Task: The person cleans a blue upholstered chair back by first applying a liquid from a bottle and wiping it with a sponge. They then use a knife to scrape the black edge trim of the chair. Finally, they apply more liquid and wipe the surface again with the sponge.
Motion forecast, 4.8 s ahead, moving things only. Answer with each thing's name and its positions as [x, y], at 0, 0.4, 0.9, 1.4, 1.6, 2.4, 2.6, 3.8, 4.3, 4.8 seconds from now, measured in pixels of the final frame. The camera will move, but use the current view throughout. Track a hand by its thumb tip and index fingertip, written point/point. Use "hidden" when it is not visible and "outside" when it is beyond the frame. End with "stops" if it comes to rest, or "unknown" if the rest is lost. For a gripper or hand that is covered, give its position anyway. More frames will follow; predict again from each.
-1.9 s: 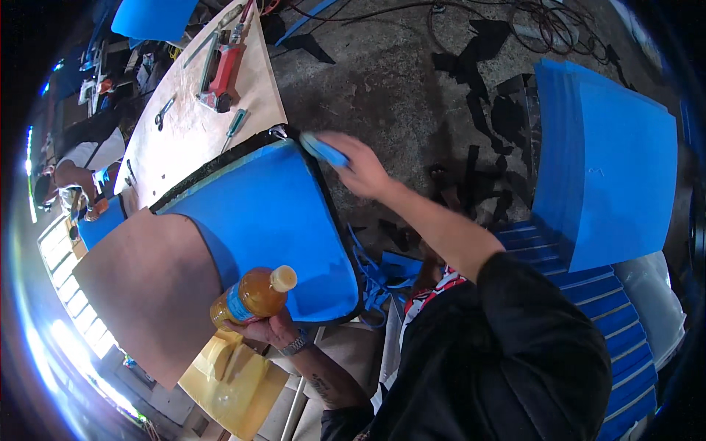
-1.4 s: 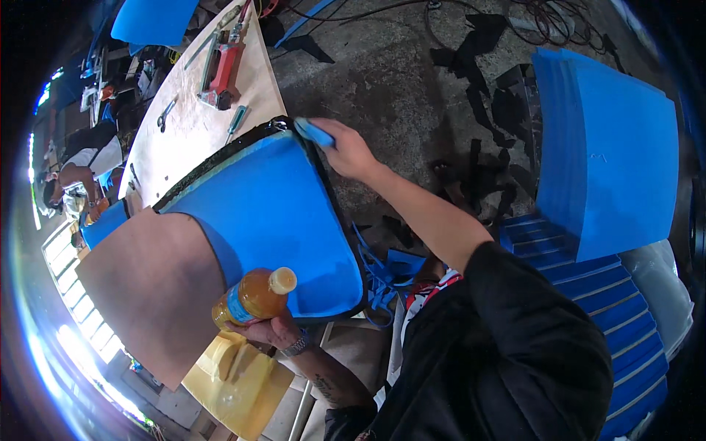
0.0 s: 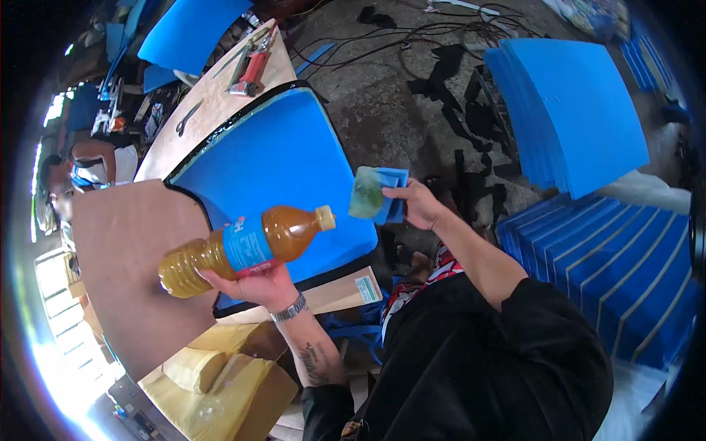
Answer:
plastic bottle of amber liquid with blue and red label: [243, 247] [249, 217] [258, 207] [255, 240] [252, 241] [258, 248] [256, 252] [255, 306] [263, 299] [252, 304]
folded blue foam sponge with stained tip: [377, 194] [363, 211] [369, 211] [341, 138] [368, 200] [374, 223] [369, 182] [361, 295] [393, 231] [387, 230]
left hand: [203, 272]/[212, 235] [202, 234]/[206, 203] [222, 209]/[228, 192] [220, 251]/[236, 232] [217, 250]/[233, 230] [224, 254]/[240, 234] [223, 259]/[240, 236] [216, 328]/[215, 291] [225, 319]/[231, 289] [219, 322]/[227, 293]
right hand: [384, 192]/[374, 184] [372, 203]/[355, 195] [373, 213]/[357, 199] [349, 147]/[335, 136] [377, 197]/[359, 186] [385, 232]/[368, 216] [376, 192]/[367, 173] [369, 289]/[355, 277] [396, 236]/[388, 220] [389, 235]/[380, 221]

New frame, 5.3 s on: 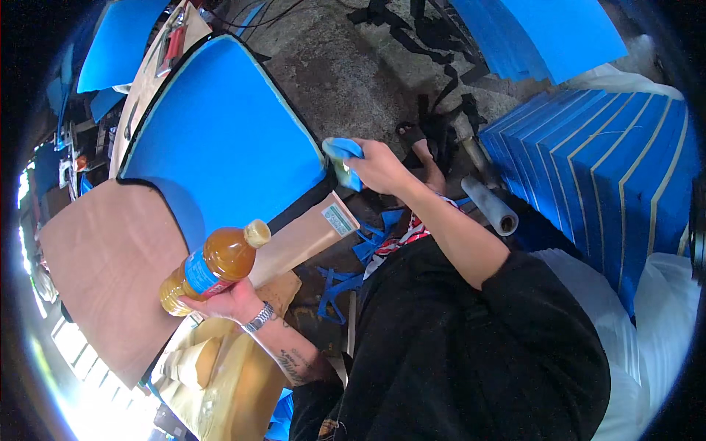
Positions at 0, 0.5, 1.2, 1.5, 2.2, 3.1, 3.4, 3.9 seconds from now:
plastic bottle of amber liquid with blue and red label: [211, 268] [210, 278] [210, 282] [213, 280] [197, 280] [138, 298] [241, 306] [364, 302]
folded blue foam sponge with stained tip: [343, 159] [334, 164] [360, 133] [358, 188] [357, 169] [200, 173] [243, 152] [188, 278]
left hand: [177, 297]/[183, 266] [178, 309]/[183, 277] [180, 310]/[185, 280] [182, 310]/[187, 277] [178, 318]/[176, 280] [131, 332]/[126, 308] [246, 345]/[240, 324] [381, 335]/[359, 314]
right hand: [345, 164]/[339, 150] [343, 180]/[336, 151] [374, 147]/[356, 123] [359, 190]/[350, 177] [352, 160]/[343, 152] [189, 158]/[190, 177] [226, 133]/[222, 154] [186, 261]/[181, 285]

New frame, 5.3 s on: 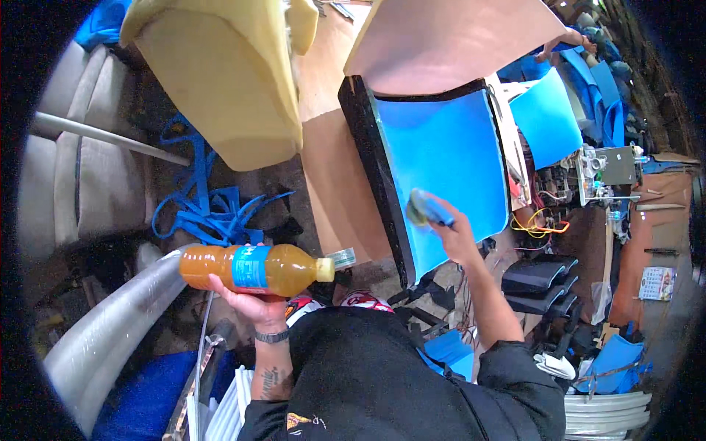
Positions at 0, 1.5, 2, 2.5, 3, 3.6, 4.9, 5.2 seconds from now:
plastic bottle of amber liquid with blue and red label: [252, 268] [294, 269] [249, 298] [241, 295] [254, 301] [323, 312] [290, 312] [282, 313]
folded blue foam sponge with stained tip: [428, 209] [387, 272] [394, 170] [380, 165] [390, 198] [416, 284] [429, 231] [412, 283]
left hand: [210, 277]/[234, 247] [252, 307]/[244, 227] [208, 319]/[216, 284] [199, 315]/[208, 281] [213, 323]/[219, 286] [283, 350]/[285, 279] [254, 330]/[259, 298] [245, 332]/[249, 301]
right hand: [427, 223]/[424, 200] [399, 270]/[375, 254] [409, 183]/[396, 158] [397, 178]/[381, 157] [410, 222]/[390, 198] [423, 284]/[409, 265] [433, 241]/[428, 220] [419, 291]/[408, 283]

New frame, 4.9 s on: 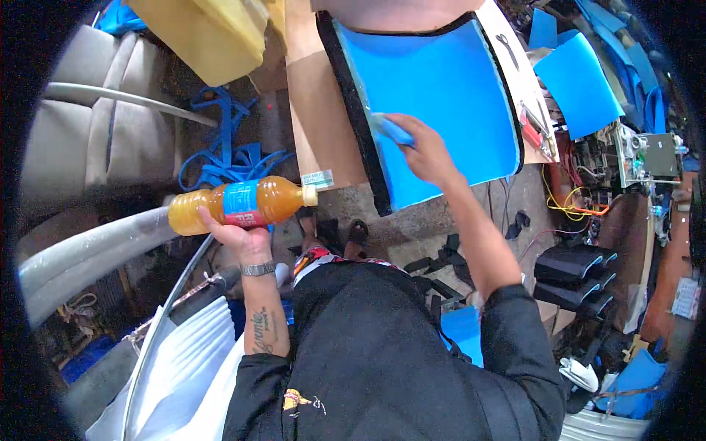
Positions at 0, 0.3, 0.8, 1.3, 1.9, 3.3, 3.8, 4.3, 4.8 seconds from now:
plastic bottle of amber liquid with blue and red label: [239, 205] [234, 207] [232, 195] [237, 172] [212, 184] [249, 247] [266, 240] [302, 251] [387, 262]
folded blue foam sponge with stained tip: [390, 129] [387, 202] [403, 226] [413, 217] [372, 72] [406, 110] [485, 157] [536, 112] [513, 103]
left hand: [197, 209]/[215, 189] [192, 214]/[208, 193] [185, 197]/[203, 178] [192, 156]/[220, 146] [176, 177]/[203, 162] [210, 263]/[223, 238] [229, 258]/[241, 228] [279, 277]/[274, 245] [385, 284]/[351, 248]
right hand: [398, 142]/[387, 116] [396, 213]/[381, 201] [410, 244]/[397, 223] [409, 241]/[407, 211] [385, 88]/[366, 57] [418, 120]/[406, 104] [490, 158]/[492, 146] [546, 116]/[543, 114] [523, 104]/[521, 107]

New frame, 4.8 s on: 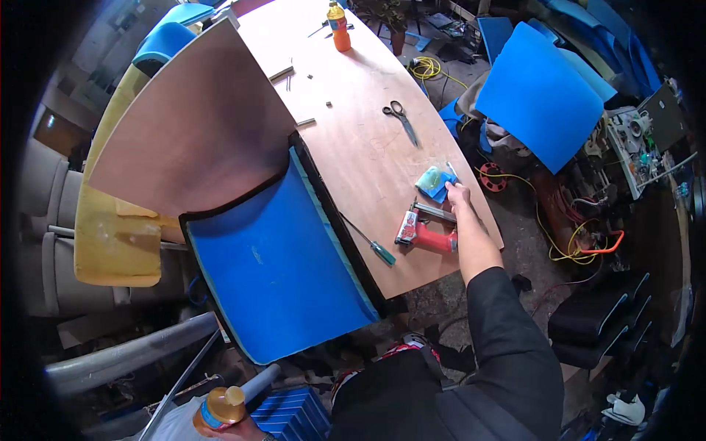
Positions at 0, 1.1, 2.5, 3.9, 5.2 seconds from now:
plastic bottle of amber liquid with blue and red label: [221, 410] [245, 409] [252, 262] [232, 180] [266, 179]
folded blue foam sponge with stained tip: [436, 182] [447, 94] [422, 180] stops
left hand: [200, 422]/[203, 400] [223, 430]/[224, 405] [255, 331]/[204, 296] [266, 398]/[254, 393] [278, 406]/[269, 403]
right hand: [445, 181]/[447, 182] [472, 111]/[484, 110] [252, 298]/[247, 262] [223, 206]/[240, 182] [268, 208]/[274, 176]

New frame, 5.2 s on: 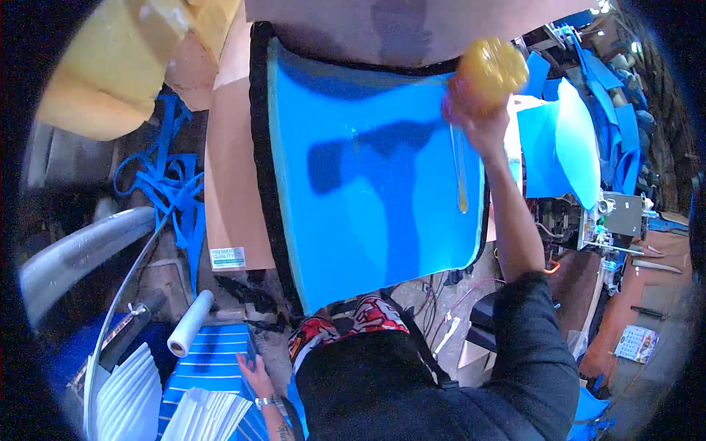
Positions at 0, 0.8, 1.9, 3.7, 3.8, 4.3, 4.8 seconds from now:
plastic bottle of amber liquid with blue and red label: [481, 83] [462, 156] [392, 103] [393, 294] [424, 298] [464, 295] [445, 271]
left hand: [258, 360]/[239, 354] [251, 367]/[233, 365] [242, 361]/[223, 355] [246, 361]/[226, 352] [233, 350]/[217, 340] [226, 338]/[210, 328] [239, 334]/[224, 327]
right hand: [454, 107]/[484, 86] [425, 165]/[439, 151] [370, 101]/[394, 94] [354, 310]/[355, 293] [395, 304]/[402, 286] [439, 291]/[458, 273] [450, 273]/[456, 238]

